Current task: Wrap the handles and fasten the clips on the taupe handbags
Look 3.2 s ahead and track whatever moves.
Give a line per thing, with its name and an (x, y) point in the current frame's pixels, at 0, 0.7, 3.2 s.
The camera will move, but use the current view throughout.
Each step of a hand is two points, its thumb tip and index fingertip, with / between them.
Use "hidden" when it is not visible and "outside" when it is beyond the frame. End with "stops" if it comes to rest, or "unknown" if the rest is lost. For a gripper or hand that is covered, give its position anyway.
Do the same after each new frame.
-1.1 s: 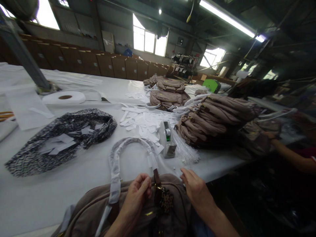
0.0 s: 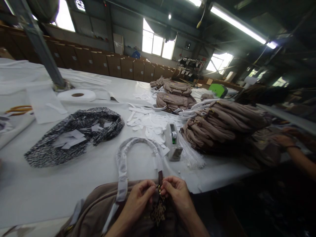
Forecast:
right hand: (163, 181)/(162, 184) (158, 186)/(156, 190) (231, 167)/(225, 166)

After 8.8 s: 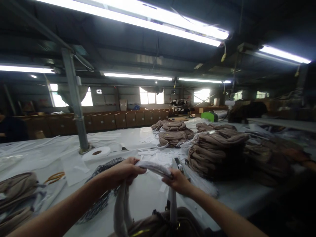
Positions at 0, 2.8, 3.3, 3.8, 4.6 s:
taupe handbag with white-wrapped handles: (151, 225) (137, 178) (142, 191) (137, 206) (150, 184)
white paper strip: hidden (158, 149) (150, 182) (146, 189) (151, 151)
left hand: (147, 172)/(143, 173) (131, 169)/(130, 180) (147, 169)/(143, 178) (146, 159)/(143, 166) (152, 148)/(151, 152)
right hand: (163, 181)/(166, 181) (161, 152)/(161, 155) (148, 179)/(144, 185) (146, 178)/(147, 180) (150, 151)/(149, 156)

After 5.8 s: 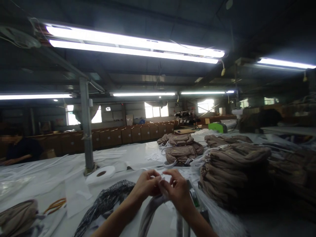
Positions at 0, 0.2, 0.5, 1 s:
taupe handbag with white-wrapped handles: (160, 227) (160, 233) outside outside
white paper strip: (163, 180) (161, 181) (158, 172) (150, 176)
left hand: (165, 175)/(159, 179) (164, 174)/(160, 176) (158, 161)/(158, 165) (151, 157)/(151, 159)
right hand: (163, 181)/(162, 175) (163, 182)/(162, 185) (163, 180)/(162, 184) (157, 191)/(153, 182)

